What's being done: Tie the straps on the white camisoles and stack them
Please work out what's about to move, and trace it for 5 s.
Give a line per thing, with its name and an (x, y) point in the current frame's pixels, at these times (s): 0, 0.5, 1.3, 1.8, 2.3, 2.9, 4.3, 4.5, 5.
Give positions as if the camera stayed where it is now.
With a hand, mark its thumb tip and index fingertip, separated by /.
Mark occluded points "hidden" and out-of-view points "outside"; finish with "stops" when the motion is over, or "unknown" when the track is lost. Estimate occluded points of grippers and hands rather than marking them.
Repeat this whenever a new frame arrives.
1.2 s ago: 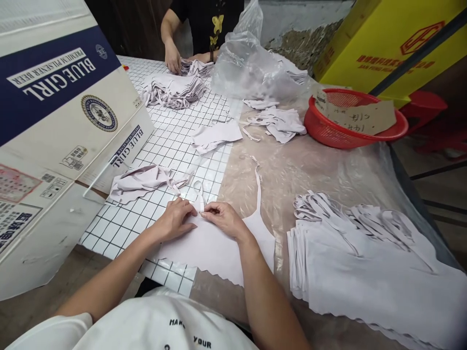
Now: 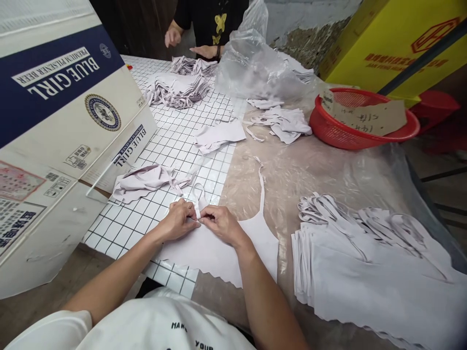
white scalloped camisole: (216, 251) (214, 250) (225, 254) (216, 256) (213, 247) (214, 251) stops
left hand: (199, 223)/(193, 225) (199, 221)/(191, 224) (211, 250)/(220, 229) (255, 260)/(266, 237) (252, 253)/(263, 238) (254, 253)/(267, 239) (232, 243)/(233, 245) (237, 243)/(235, 246) (237, 242)/(234, 247)
right hand: (203, 219)/(200, 223) (196, 216)/(195, 218) (260, 214)/(267, 201) (250, 298)/(241, 277) (261, 240)/(262, 248) (282, 326)/(264, 316) (245, 236)/(244, 237) (244, 238)/(244, 242) (242, 242)/(245, 248)

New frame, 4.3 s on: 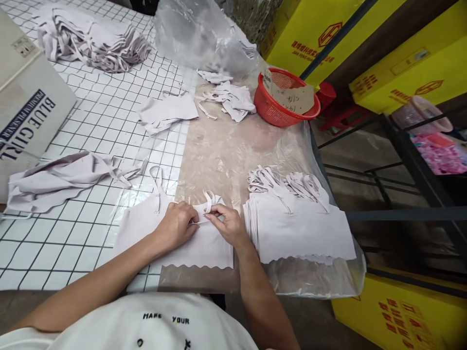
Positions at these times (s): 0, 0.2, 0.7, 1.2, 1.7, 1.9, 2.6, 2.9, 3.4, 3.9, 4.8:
white scalloped camisole: (179, 238) (179, 239) (178, 239) (177, 240) (176, 241) (177, 241) (178, 239) (174, 234) (165, 260) outside (214, 290)
left hand: (194, 224)/(196, 225) (199, 223)/(197, 226) (199, 222)/(196, 227) (198, 223)/(195, 229) (197, 224)/(195, 229) (197, 223)/(195, 229) (197, 221)/(196, 220) (121, 232)/(112, 228) (119, 262)/(100, 264) unknown
right hand: (205, 215)/(204, 216) (204, 217)/(205, 221) (203, 221)/(206, 226) (205, 219)/(209, 226) (205, 222)/(208, 228) (206, 221)/(207, 227) (206, 216)/(205, 218) (227, 254)/(239, 247) (230, 262)/(229, 268) outside (334, 239)/(355, 240)

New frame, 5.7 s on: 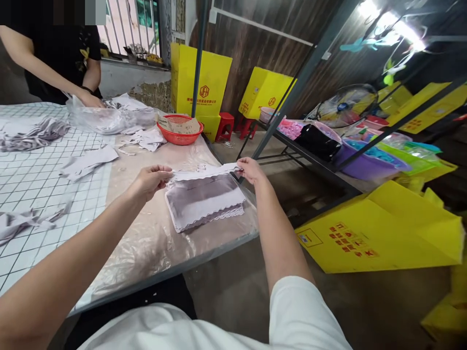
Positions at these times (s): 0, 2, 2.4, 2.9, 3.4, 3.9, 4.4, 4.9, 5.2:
white scalloped camisole: (204, 175) (203, 191) stops
white scalloped camisole: (16, 224) (16, 224) (22, 225) outside outside outside outside outside hidden
left hand: (178, 175)/(169, 171) (38, 198)/(33, 194) outside outside outside (40, 212)/(33, 218) (24, 217)/(32, 218) unknown

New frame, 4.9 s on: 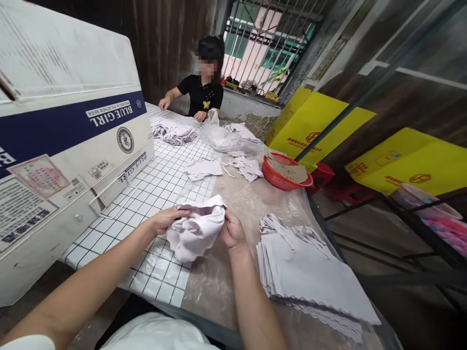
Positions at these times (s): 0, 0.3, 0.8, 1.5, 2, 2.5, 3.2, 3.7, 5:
white scalloped camisole: (196, 228) hidden hidden (191, 241) hidden (265, 240) hidden hidden (209, 269)
right hand: (219, 207)/(216, 204) (230, 207)/(228, 209) (242, 219)/(245, 223) (218, 204)/(213, 202) (226, 206)/(228, 172) unknown

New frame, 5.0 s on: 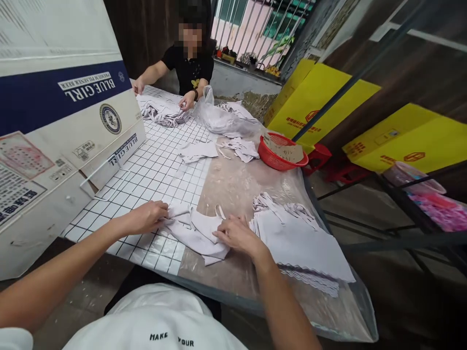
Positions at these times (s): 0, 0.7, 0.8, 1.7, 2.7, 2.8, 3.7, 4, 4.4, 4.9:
white scalloped camisole: (196, 233) (197, 230) (198, 228) (182, 220) (215, 130) (210, 143) (187, 224) stops
loose white fabric strip: (204, 229) (220, 176) (219, 165) (225, 152) stops
left hand: (165, 219)/(164, 224) (157, 219)/(162, 224) (160, 213)/(165, 217) (151, 206)/(143, 206) (164, 113)/(162, 105) (164, 129)/(162, 123) (222, 214)/(226, 212) stops
right hand: (212, 232)/(221, 242) (232, 166)/(233, 166) (232, 165)/(235, 161) (225, 230)/(229, 235) (261, 137)/(266, 137) (253, 154)/(258, 154) (218, 183)/(220, 183) (224, 175)/(222, 175) (224, 197)/(225, 203) (223, 199)/(225, 199)

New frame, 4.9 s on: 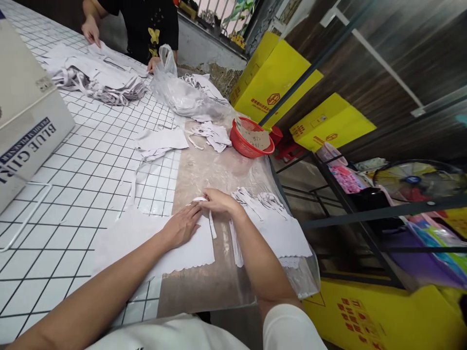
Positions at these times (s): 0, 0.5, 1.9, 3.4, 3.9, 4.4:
left hand: (198, 225)/(204, 213) (198, 224)/(205, 214) (182, 229)/(181, 226) (181, 228)/(181, 230) stops
right hand: (200, 205)/(203, 205) (234, 245)/(231, 255) (190, 216)/(189, 219) (186, 221)/(187, 225) stops

